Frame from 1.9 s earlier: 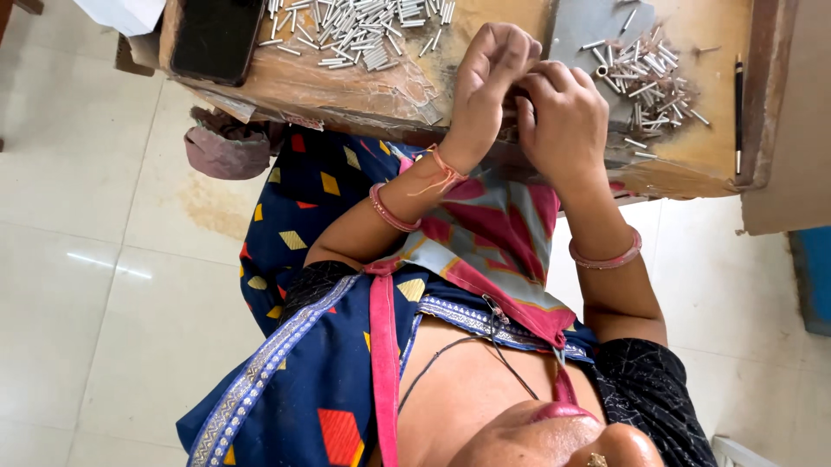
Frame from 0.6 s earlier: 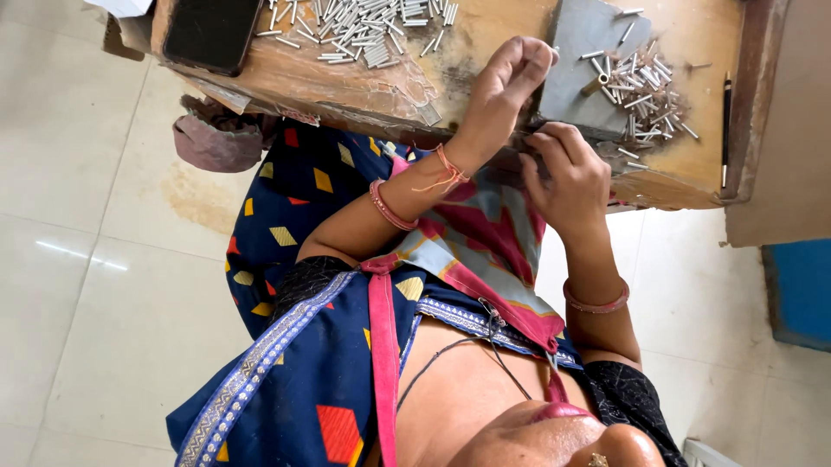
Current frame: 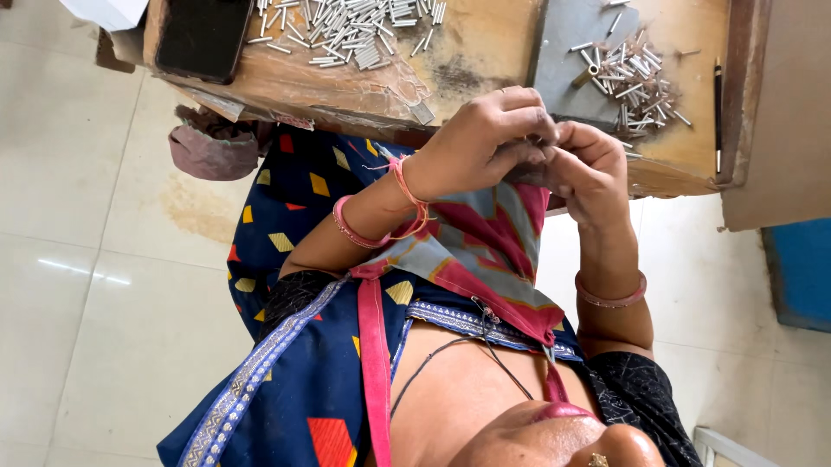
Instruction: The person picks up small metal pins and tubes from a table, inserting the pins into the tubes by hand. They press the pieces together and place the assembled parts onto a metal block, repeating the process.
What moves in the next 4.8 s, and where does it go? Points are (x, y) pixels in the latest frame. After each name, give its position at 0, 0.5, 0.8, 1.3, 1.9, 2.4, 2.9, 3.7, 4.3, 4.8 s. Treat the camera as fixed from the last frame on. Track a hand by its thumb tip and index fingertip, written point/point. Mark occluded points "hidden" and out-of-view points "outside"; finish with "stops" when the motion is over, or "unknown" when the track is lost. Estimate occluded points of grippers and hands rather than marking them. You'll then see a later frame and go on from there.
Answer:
small silver tube: (537, 83) (544, 130) hidden hidden hidden hidden hidden hidden hidden hidden
small silver tube: hidden hidden hidden hidden (574, 129) (574, 151) (571, 158) (566, 154) (577, 167) (586, 180)
left hand: (536, 154)/(550, 136) (539, 133)/(529, 138) (496, 84)/(494, 78) (466, 60)/(473, 53) (555, 155)/(569, 136) (560, 164)/(573, 156) (561, 162)/(550, 154) (557, 162)/(546, 154) (564, 165)/(558, 166) (577, 181)/(554, 184)
right hand: (550, 149)/(548, 145) (547, 143)/(555, 132) (543, 145)/(548, 143) (539, 147)/(545, 145) (585, 141)/(578, 142) (585, 164)/(590, 159) (589, 162)/(592, 159) (574, 160)/(580, 154) (576, 172)/(598, 153) (586, 178)/(598, 175)

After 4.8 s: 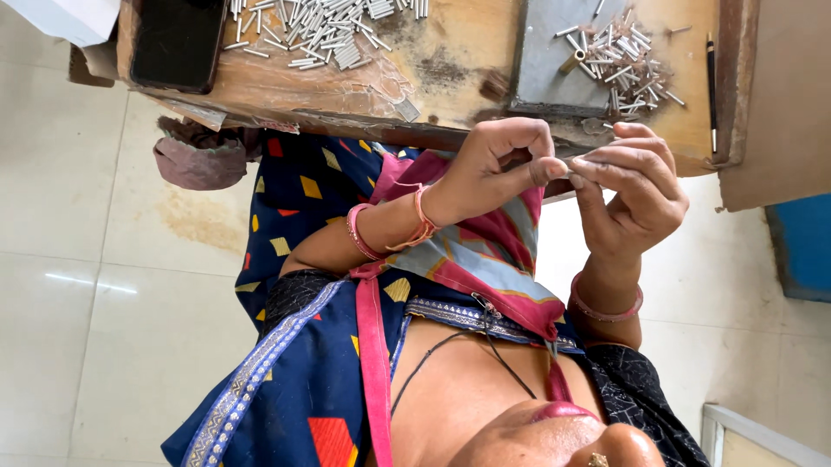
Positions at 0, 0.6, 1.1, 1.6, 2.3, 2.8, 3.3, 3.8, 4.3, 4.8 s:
small silver tube: (569, 169) (549, 104) (501, 90) (524, 89) (554, 89) (545, 117) (536, 146) (537, 159) hidden hidden
tuft of brown bristles: (495, 86) (494, 85) (494, 84) (487, 84) (512, 119) (535, 150) (533, 152) stops
left hand: (560, 170)/(538, 174) (506, 123)/(513, 88) (503, 65)/(492, 53) (488, 81)/(487, 68) (485, 93)/(484, 67) (516, 148)/(522, 148) (529, 153)/(530, 151) (530, 150)/(524, 149) (516, 151)/(520, 141) (519, 151)/(522, 142)
right hand: (568, 166)/(580, 163) (564, 104)/(568, 102) (509, 104)/(505, 91) (500, 95)/(502, 87) (542, 86)/(540, 86) (540, 159)/(527, 144) (537, 160)/(546, 147) (547, 153)/(555, 151) (558, 141)/(556, 142) (546, 148)/(550, 151)

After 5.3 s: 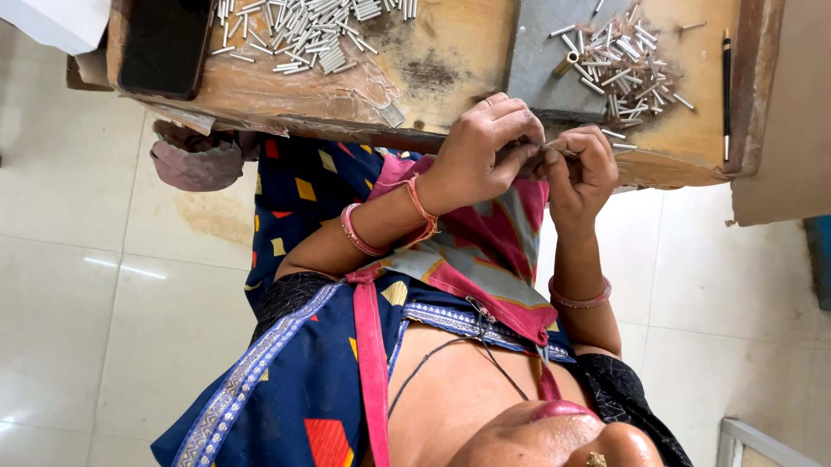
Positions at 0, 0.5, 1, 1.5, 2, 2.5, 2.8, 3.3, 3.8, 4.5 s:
left hand: (530, 150)/(530, 139) (528, 153)/(529, 146) (529, 152)/(533, 146) (530, 153)/(536, 146) (534, 157)/(540, 150) (533, 161)/(542, 153) (531, 162)/(542, 156) (534, 155)/(544, 148) (564, 157)/(565, 163) (501, 101)/(501, 91)
right hand: (552, 147)/(555, 149) (547, 153)/(551, 154) (541, 161)/(547, 162) (534, 168)/(541, 166) (534, 173)/(540, 172) (531, 182)/(536, 178) (530, 186)/(535, 180) (538, 176)/(542, 174) (580, 158)/(582, 155) (557, 138)/(561, 140)

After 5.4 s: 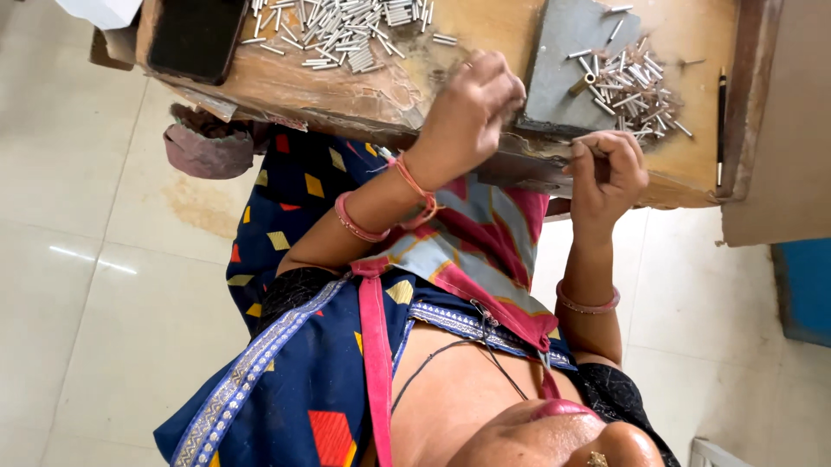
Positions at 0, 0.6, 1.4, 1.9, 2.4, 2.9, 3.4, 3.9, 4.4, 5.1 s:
small silver tube: hidden (582, 144) (570, 170) (574, 167) (574, 171) (584, 170) (581, 167) (586, 157) (597, 169) (590, 164)
left hand: (508, 102)/(509, 97) (558, 166)/(571, 145) (560, 174)/(553, 166) (562, 171)/(554, 164) (565, 175)/(554, 167) (574, 174)/(562, 166) (575, 173)/(563, 167) (582, 165)/(576, 156) (588, 165)/(582, 166) (533, 107)/(529, 98)
right hand: (580, 140)/(583, 145) (584, 155)/(581, 156) (589, 173)/(591, 171) (591, 175)/(598, 172) (587, 174)/(591, 171) (609, 180)/(609, 176) (597, 170)/(599, 168) (592, 165)/(597, 158) (604, 167)/(608, 158) (606, 155)/(608, 152)

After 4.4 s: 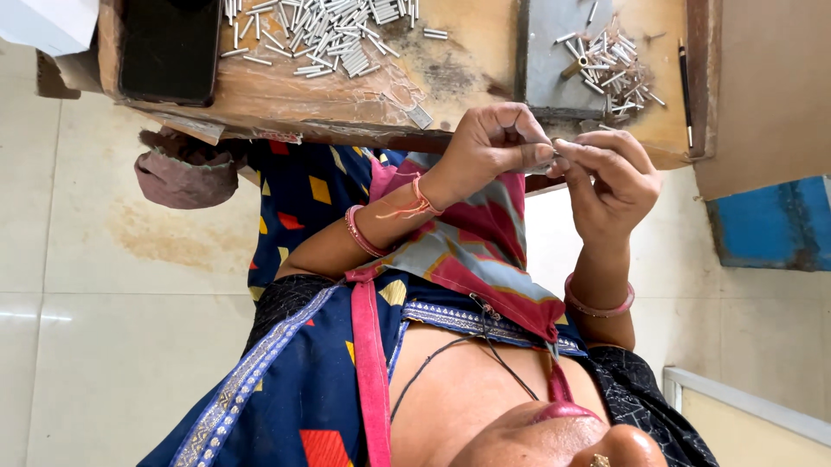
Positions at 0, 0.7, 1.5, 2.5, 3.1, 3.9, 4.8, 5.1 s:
small silver tube: (554, 153) (548, 150) (541, 145) hidden hidden hidden (579, 112) (562, 120)
left hand: (546, 150)/(540, 151) (487, 95)/(482, 87) (535, 143)/(534, 146) (559, 77)/(557, 55) (558, 77)/(555, 60) (561, 80)/(548, 62) (577, 116)/(571, 109) (559, 137)/(553, 134)
right hand: (562, 151)/(564, 142) (562, 139)/(563, 135) (541, 146)/(550, 140) (577, 63)/(574, 57) (572, 87)/(575, 47) (574, 84)/(592, 42) (604, 107)/(603, 106) (583, 129)/(585, 131)

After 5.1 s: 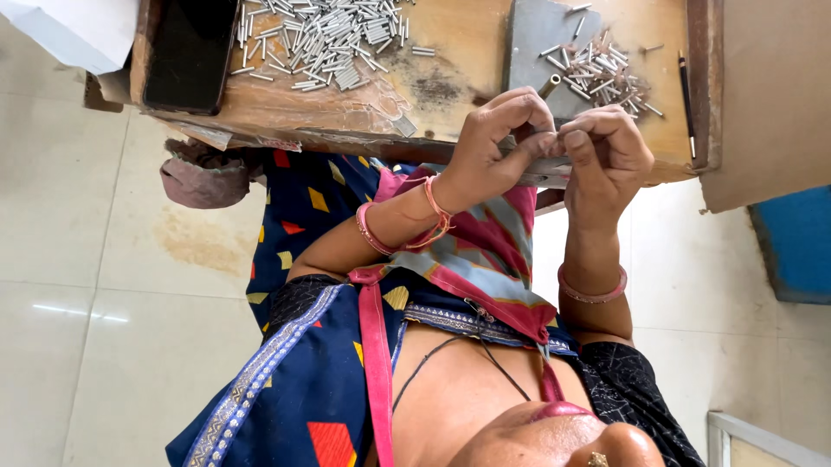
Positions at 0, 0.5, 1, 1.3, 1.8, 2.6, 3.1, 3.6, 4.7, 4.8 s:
small silver tube: (553, 121) (529, 134) hidden hidden hidden hidden hidden hidden hidden hidden
small silver tube: hidden hidden hidden hidden (545, 125) (554, 145) (551, 152) (548, 149) (549, 162) (553, 165)
left hand: (548, 136)/(542, 133) (526, 141)/(514, 138) (418, 57)/(425, 44) (473, 84)/(478, 74) (527, 142)/(534, 126) (534, 153)/(541, 143) (541, 157)/(531, 150) (537, 156)/(529, 148) (541, 166)/(532, 161) (543, 168)/(535, 166)
right hand: (572, 129)/(575, 131) (528, 150)/(540, 134) (526, 142)/(530, 138) (530, 136)/(534, 131) (558, 132)/(552, 133) (574, 153)/(577, 150) (569, 155)/(571, 150) (545, 151)/(559, 128) (549, 161)/(560, 160) (551, 164)/(564, 160)

